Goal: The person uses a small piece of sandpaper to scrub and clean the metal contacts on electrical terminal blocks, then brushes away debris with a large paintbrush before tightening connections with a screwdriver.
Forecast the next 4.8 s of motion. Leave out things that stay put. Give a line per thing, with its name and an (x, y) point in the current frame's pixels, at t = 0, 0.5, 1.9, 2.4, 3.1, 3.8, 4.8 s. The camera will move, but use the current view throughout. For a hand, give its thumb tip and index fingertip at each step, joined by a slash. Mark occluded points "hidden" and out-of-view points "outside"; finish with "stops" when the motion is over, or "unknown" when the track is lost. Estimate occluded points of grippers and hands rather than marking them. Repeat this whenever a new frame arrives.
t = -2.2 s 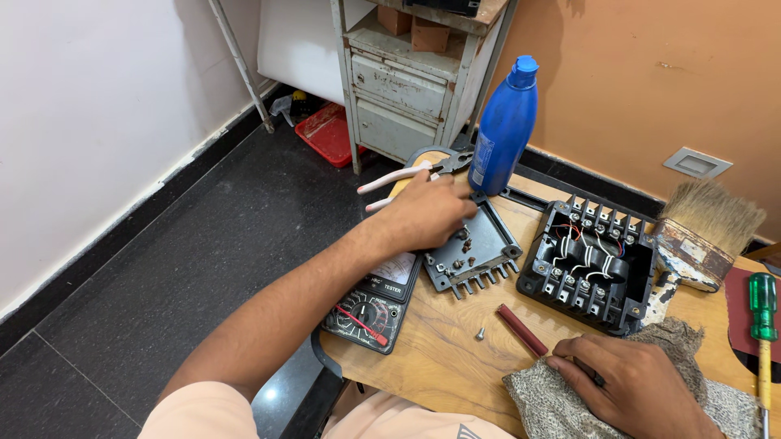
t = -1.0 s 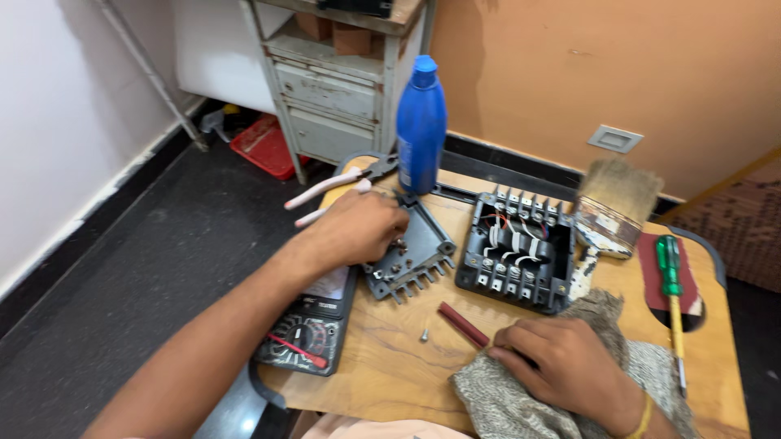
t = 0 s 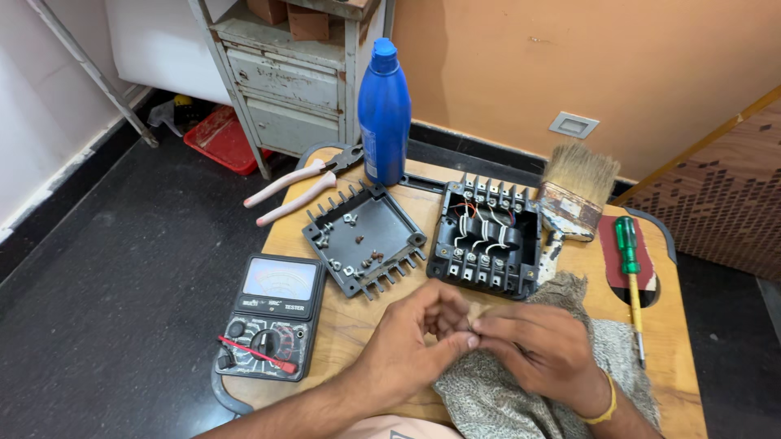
small metal terminal screw: (472, 327) (515, 266) (467, 277) (461, 271) (463, 269) hidden hidden
left hand: (475, 342)/(471, 323) (466, 300)/(457, 258) (457, 284)/(461, 246) (457, 282)/(452, 242) (455, 282)/(452, 240) (455, 283)/(457, 245) (457, 282)/(458, 272)
right hand: (475, 342)/(488, 325) (520, 283)/(520, 266) (477, 280)/(476, 273) (473, 276)/(471, 269) (475, 280)/(471, 271) (467, 283)/(469, 270) (663, 236)/(675, 252)

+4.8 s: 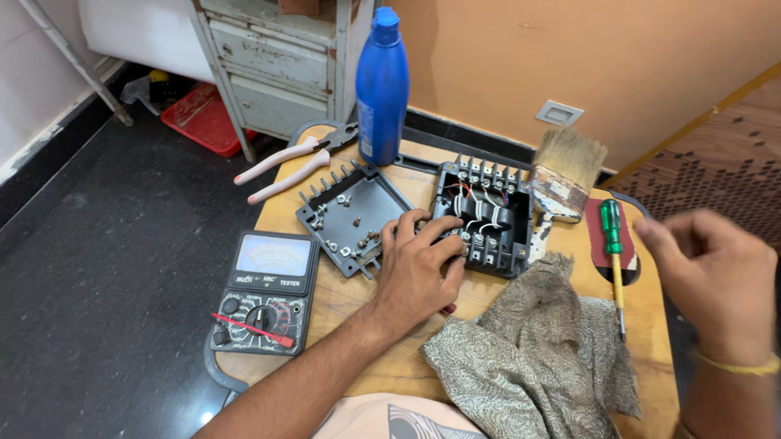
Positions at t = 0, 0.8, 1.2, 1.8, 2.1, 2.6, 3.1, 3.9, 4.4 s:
green-handled screwdriver with yellow shaft: (615, 260) (689, 238) (563, 212) (537, 214) (538, 197) (539, 198) (541, 195) (527, 212) (532, 225)
left hand: (458, 263)/(459, 254) (462, 263)/(464, 253) (461, 265)/(464, 249) (463, 261)/(465, 239) (458, 267)/(465, 238) (461, 265)/(463, 246) (461, 269)/(461, 242) (460, 266)/(462, 246) (471, 265)/(468, 245)
right hand: (654, 222)/(663, 237) (651, 254)/(634, 244) (529, 227)/(519, 219) (506, 222)/(507, 217) (501, 211)/(513, 210) (505, 211)/(513, 206) (507, 209)/(516, 208) (495, 228)/(501, 219) (478, 218)/(509, 242)

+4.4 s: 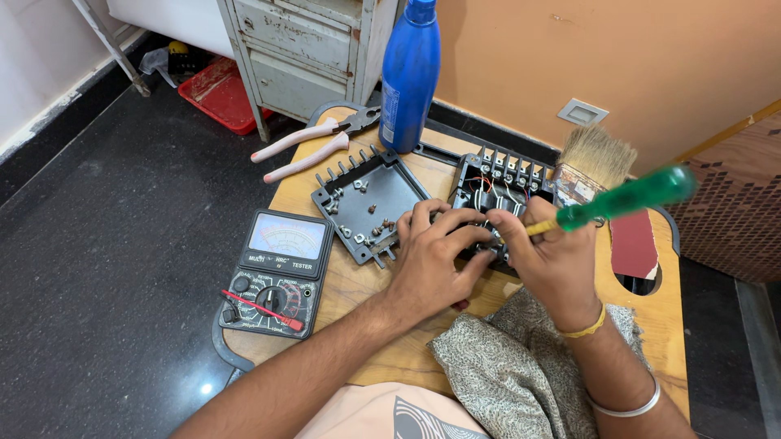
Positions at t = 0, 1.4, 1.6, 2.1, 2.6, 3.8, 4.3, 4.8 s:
green-handled screwdriver with yellow shaft: (554, 223) (531, 207) (524, 201) (523, 203) (518, 212) (520, 201) (524, 216) (548, 199)
left hand: (484, 261)/(483, 241) (491, 244)/(498, 233) (497, 247)/(500, 232) (497, 245)/(499, 235) (498, 246)/(499, 243) (499, 250)/(497, 225) (483, 263)/(486, 220) (461, 262)/(469, 222)
right hand: (496, 214)/(526, 241) (515, 220)/(515, 197) (506, 211)/(527, 195) (502, 209)/(517, 196) (503, 221)/(506, 188) (506, 200)/(560, 154) (549, 194)/(593, 114) (542, 164)/(627, 109)

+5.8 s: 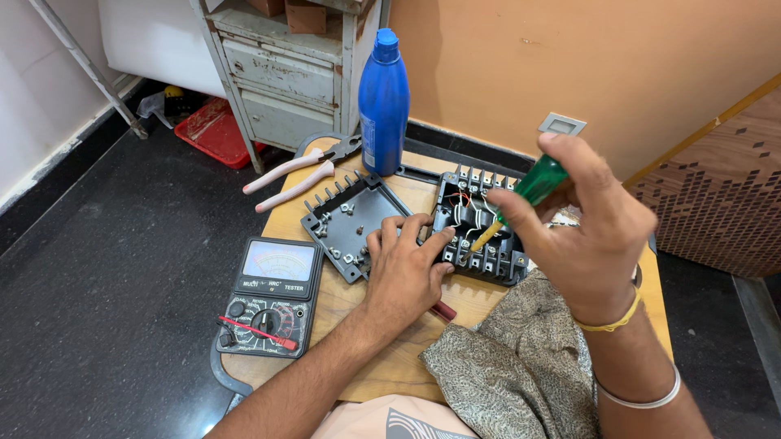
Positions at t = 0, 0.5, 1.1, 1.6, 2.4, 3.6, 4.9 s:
green-handled screwdriver with yellow shaft: (503, 217) (516, 219) (487, 223) (490, 213) (496, 220) (569, 197) (568, 241)
small metal terminal screw: hidden hidden hidden hidden hidden (428, 211) (520, 221)
left hand: (446, 272)/(450, 232) (447, 272)/(451, 233) (446, 268)/(450, 231) (402, 253)/(424, 226) (351, 209)/(354, 203) (421, 221)/(429, 215) (503, 223)/(509, 213)
right hand: (500, 198)/(548, 136) (502, 173)/(562, 129) (495, 201)/(521, 142) (508, 183)/(538, 132) (506, 196)/(536, 141) (599, 176)/(678, 110) (532, 225)/(542, 215)

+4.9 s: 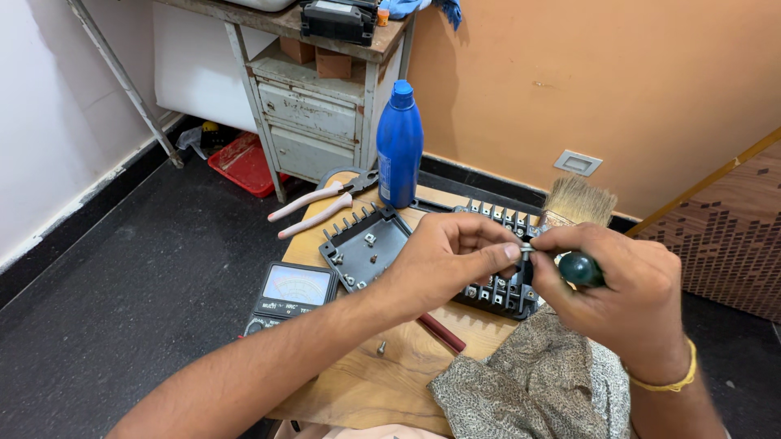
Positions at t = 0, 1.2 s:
green-handled screwdriver with yellow shaft: (571, 270) (532, 273)
small metal terminal screw: (525, 249) (459, 284)
left hand: (508, 250)/(515, 240) (452, 288)/(456, 278)
right hand: (536, 253)/(546, 243) (511, 279)/(517, 258)

